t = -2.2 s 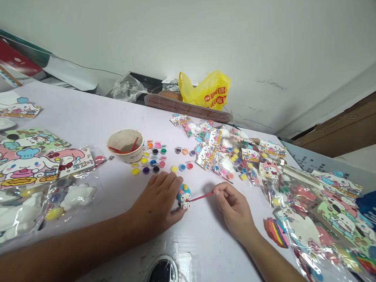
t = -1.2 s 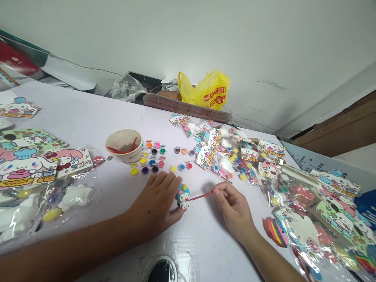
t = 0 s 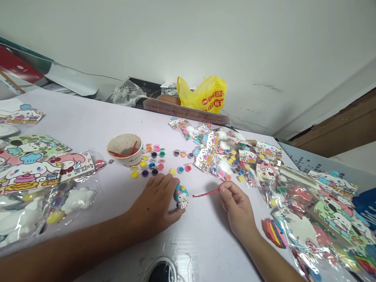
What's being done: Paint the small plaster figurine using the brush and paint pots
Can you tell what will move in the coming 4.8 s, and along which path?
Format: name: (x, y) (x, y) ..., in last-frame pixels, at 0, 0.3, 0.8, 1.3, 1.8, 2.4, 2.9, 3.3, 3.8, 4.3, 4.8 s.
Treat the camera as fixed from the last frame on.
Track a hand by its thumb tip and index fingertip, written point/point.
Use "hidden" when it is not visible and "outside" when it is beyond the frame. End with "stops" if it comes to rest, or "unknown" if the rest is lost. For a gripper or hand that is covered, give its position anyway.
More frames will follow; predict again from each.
thin red paintbrush: (207, 193) (208, 195) (212, 199) (208, 190) (214, 196) (208, 190) (204, 198) (204, 192) (199, 194) stops
left hand: (179, 206)/(180, 187) (178, 206)/(180, 186) (178, 202)/(182, 183) (178, 202)/(180, 185) (177, 203)/(180, 185) (177, 201)/(179, 185) (177, 201)/(182, 183) (176, 200)/(182, 183) (174, 200)/(181, 182) stops
right hand: (220, 185)/(220, 197) (220, 185)/(220, 198) (223, 185)/(223, 200) (221, 184)/(220, 197) (230, 182)/(225, 202) (220, 185)/(217, 195) (216, 187)/(213, 200) (218, 187)/(215, 196) (213, 190)/(212, 200) (215, 190)/(215, 202) (216, 190)/(216, 202)

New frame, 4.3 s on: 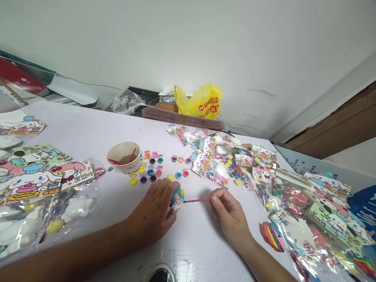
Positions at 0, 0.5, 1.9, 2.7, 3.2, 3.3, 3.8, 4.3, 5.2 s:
thin red paintbrush: (199, 201) (199, 201) (196, 206) (196, 206) (197, 205) (202, 202) (209, 197) (207, 199) (206, 202)
left hand: (170, 207)/(181, 190) (170, 208)/(181, 190) (176, 212)/(179, 194) (171, 212)/(180, 193) (173, 211)/(179, 192) (175, 210)/(179, 191) (179, 201)/(176, 189) (181, 207)/(177, 193) (177, 210)/(178, 193)
right hand: (212, 195)/(212, 207) (213, 195)/(213, 206) (208, 198)/(210, 211) (208, 197)/(212, 209) (211, 196)/(213, 209) (214, 193)/(216, 208) (220, 191)/(218, 202) stops

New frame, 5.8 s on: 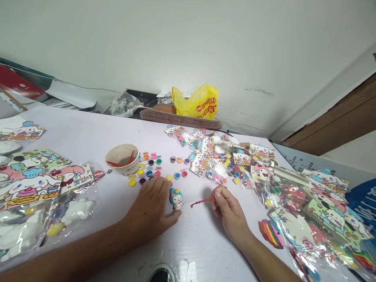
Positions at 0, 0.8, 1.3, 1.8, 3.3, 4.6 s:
thin red paintbrush: (203, 201) (202, 198) (199, 199) (203, 196) (203, 198) (194, 209)
left hand: (174, 208)/(173, 188) (180, 202)/(172, 196) (182, 206)/(172, 199) (175, 207)/(175, 187) (179, 212)/(174, 195) (162, 203)/(169, 200)
right hand: (216, 190)/(215, 205) (215, 191)/(213, 203) (212, 192)/(212, 203) (215, 190)/(214, 202) (215, 190)/(215, 203) (205, 203)/(208, 210)

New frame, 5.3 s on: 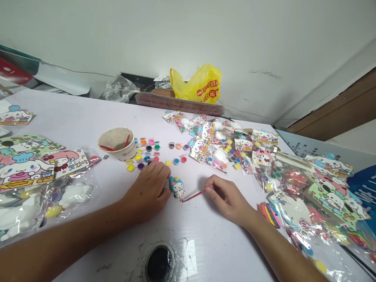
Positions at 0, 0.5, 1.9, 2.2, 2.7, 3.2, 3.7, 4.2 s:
thin red paintbrush: (195, 195) (196, 191) (198, 187) (194, 187) (195, 188) (196, 184) stops
left hand: (161, 188)/(168, 184) (161, 187)/(169, 183) (162, 187)/(172, 181) (162, 187)/(172, 182) (162, 186)/(174, 175) (162, 188)/(172, 180) stops
right hand: (205, 188)/(209, 196) (206, 187)/(209, 193) (208, 179)/(210, 189) (205, 179)/(208, 191) (206, 180)/(208, 191) (207, 179)/(208, 188) stops

